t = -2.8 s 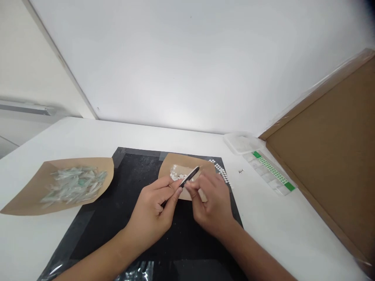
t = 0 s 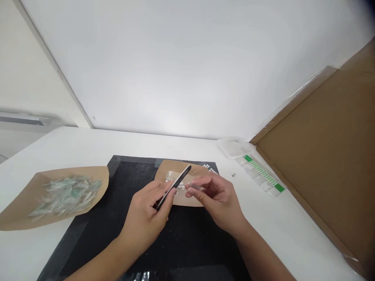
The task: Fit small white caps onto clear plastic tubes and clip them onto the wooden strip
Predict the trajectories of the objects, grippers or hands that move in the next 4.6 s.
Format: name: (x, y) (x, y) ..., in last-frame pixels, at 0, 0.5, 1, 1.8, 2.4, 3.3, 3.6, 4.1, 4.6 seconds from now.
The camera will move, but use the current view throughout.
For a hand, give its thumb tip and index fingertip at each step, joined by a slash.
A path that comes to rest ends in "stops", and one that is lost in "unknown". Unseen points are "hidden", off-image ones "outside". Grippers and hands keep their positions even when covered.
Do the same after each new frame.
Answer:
clear plastic tube: (190, 185) (186, 186) (185, 186) (188, 182) (186, 180) (187, 180) (187, 181) (183, 186) (181, 186)
left hand: (174, 192)/(181, 185) (175, 192)/(183, 185) (176, 194)/(181, 202) (174, 195)/(181, 201) (172, 193)/(178, 203) (175, 195)/(184, 196) (174, 195)/(183, 196) (173, 194)/(178, 208) (173, 193)/(174, 215)
right hand: (191, 189)/(194, 186) (189, 189)/(187, 187) (186, 190)/(185, 190) (187, 188)/(187, 199) (185, 186)/(187, 195) (186, 187)/(185, 187) (187, 187)/(185, 190) (185, 187)/(185, 194) (185, 186)/(186, 195)

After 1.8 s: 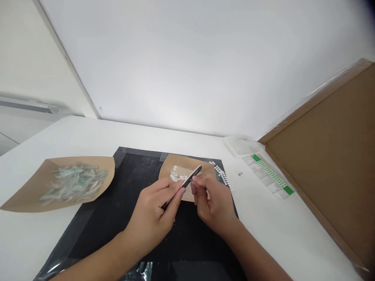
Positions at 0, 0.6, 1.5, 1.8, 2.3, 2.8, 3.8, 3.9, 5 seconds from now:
clear plastic tube: (195, 179) (193, 176) (195, 177) (195, 177) (190, 182) (188, 182) (201, 176) (201, 177) (199, 175)
left hand: (181, 191)/(188, 197) (180, 189)/(185, 199) (182, 192)/(191, 193) (181, 191)/(190, 193) (181, 190)/(185, 205) (180, 189)/(181, 211) (182, 191)/(190, 200) (182, 191)/(190, 200) (183, 192)/(186, 211)
right hand: (194, 185)/(194, 196) (192, 182)/(193, 191) (193, 183)/(192, 184) (194, 184)/(192, 186) (193, 183)/(192, 191) (192, 183)/(193, 191) (202, 180)/(202, 184) (203, 180)/(204, 183) (197, 180)/(197, 186)

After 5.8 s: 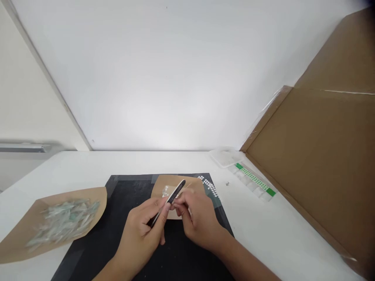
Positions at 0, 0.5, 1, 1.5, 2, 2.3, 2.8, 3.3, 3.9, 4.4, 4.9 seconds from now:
black nail file: (169, 201) (167, 197) (173, 205) (173, 208) (172, 205) (171, 202) (153, 185) (154, 186) (155, 182) stops
clear plastic tube: (177, 202) (186, 193) (183, 193) (181, 195) (180, 199) (182, 193) (179, 194) (158, 193) hidden hidden hidden
left hand: (171, 209)/(178, 204) (164, 204)/(171, 206) (173, 210)/(175, 202) (174, 213)/(176, 210) (173, 210)/(174, 210) (171, 207)/(173, 204) (154, 188)/(154, 186) (154, 190)/(154, 189) unknown
right hand: (182, 200)/(182, 206) (186, 198)/(185, 201) (185, 196)/(183, 201) (184, 198)/(183, 206) (183, 200)/(182, 207) (184, 197)/(181, 198) (183, 192)/(180, 192) (158, 191)/(161, 195) (70, 207)/(63, 203) (70, 234)/(60, 231) (60, 227)/(58, 227)

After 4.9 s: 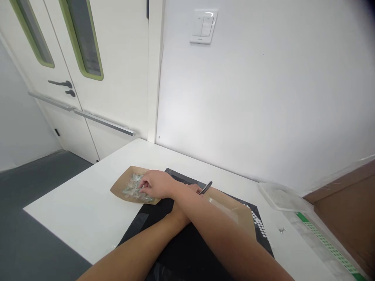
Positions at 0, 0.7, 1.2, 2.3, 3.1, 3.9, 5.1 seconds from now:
clear plastic tube: (139, 189) (137, 182) (182, 182) (252, 211) (255, 208) (256, 218) (273, 204)
left hand: (202, 195)/(200, 192) (204, 196)/(202, 192) (203, 189)/(201, 182) (208, 193)/(204, 188) (208, 195)/(204, 190) stops
right hand: (142, 191)/(140, 191) (140, 185)/(136, 185) (189, 182)/(181, 184) (263, 208)/(251, 213) (272, 208)/(256, 206) (261, 219)/(250, 224) (278, 206)/(269, 204)

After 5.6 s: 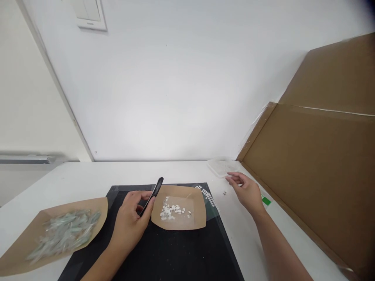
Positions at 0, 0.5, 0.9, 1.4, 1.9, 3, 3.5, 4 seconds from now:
black nail file: (154, 195) (153, 195) (154, 195) (152, 194) (151, 193) (147, 191) (149, 191) (145, 189)
clear plastic tube: (227, 176) (226, 180) (228, 188) (222, 187) (223, 188) (223, 181) (258, 189) (260, 188)
left hand: (154, 199)/(153, 194) (154, 198)/(152, 194) (154, 199)/(151, 194) (153, 198)/(150, 193) (151, 197)/(149, 192) (148, 195)/(145, 190) (148, 196)/(146, 192) (147, 193)/(145, 190)
right hand: (228, 177)/(228, 174) (227, 181)/(226, 181) (230, 188)/(229, 189) (224, 186)/(224, 188) (223, 187)/(224, 189) (226, 181)/(227, 181) (270, 177)/(270, 182) (269, 175)/(268, 179)

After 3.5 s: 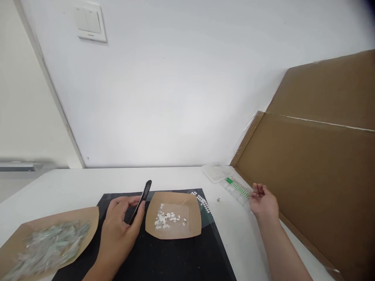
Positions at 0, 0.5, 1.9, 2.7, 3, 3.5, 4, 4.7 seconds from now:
black nail file: (143, 199) (139, 197) (165, 222) stops
clear plastic tube: (250, 194) (251, 193) (171, 221) (178, 216) (177, 217) (175, 217) (174, 220) (174, 221)
left hand: (143, 204)/(140, 199) (142, 201)/(139, 198) (167, 226)/(165, 218) (169, 227)/(168, 222) (167, 226)/(167, 221) (170, 227)/(171, 219) stops
right hand: (261, 182)/(261, 187) (259, 180)/(259, 184) (174, 223)/(174, 227) (180, 218)/(181, 221) (181, 220)/(180, 220) (179, 218)/(178, 223) (179, 219)/(177, 226) (179, 220)/(178, 226)

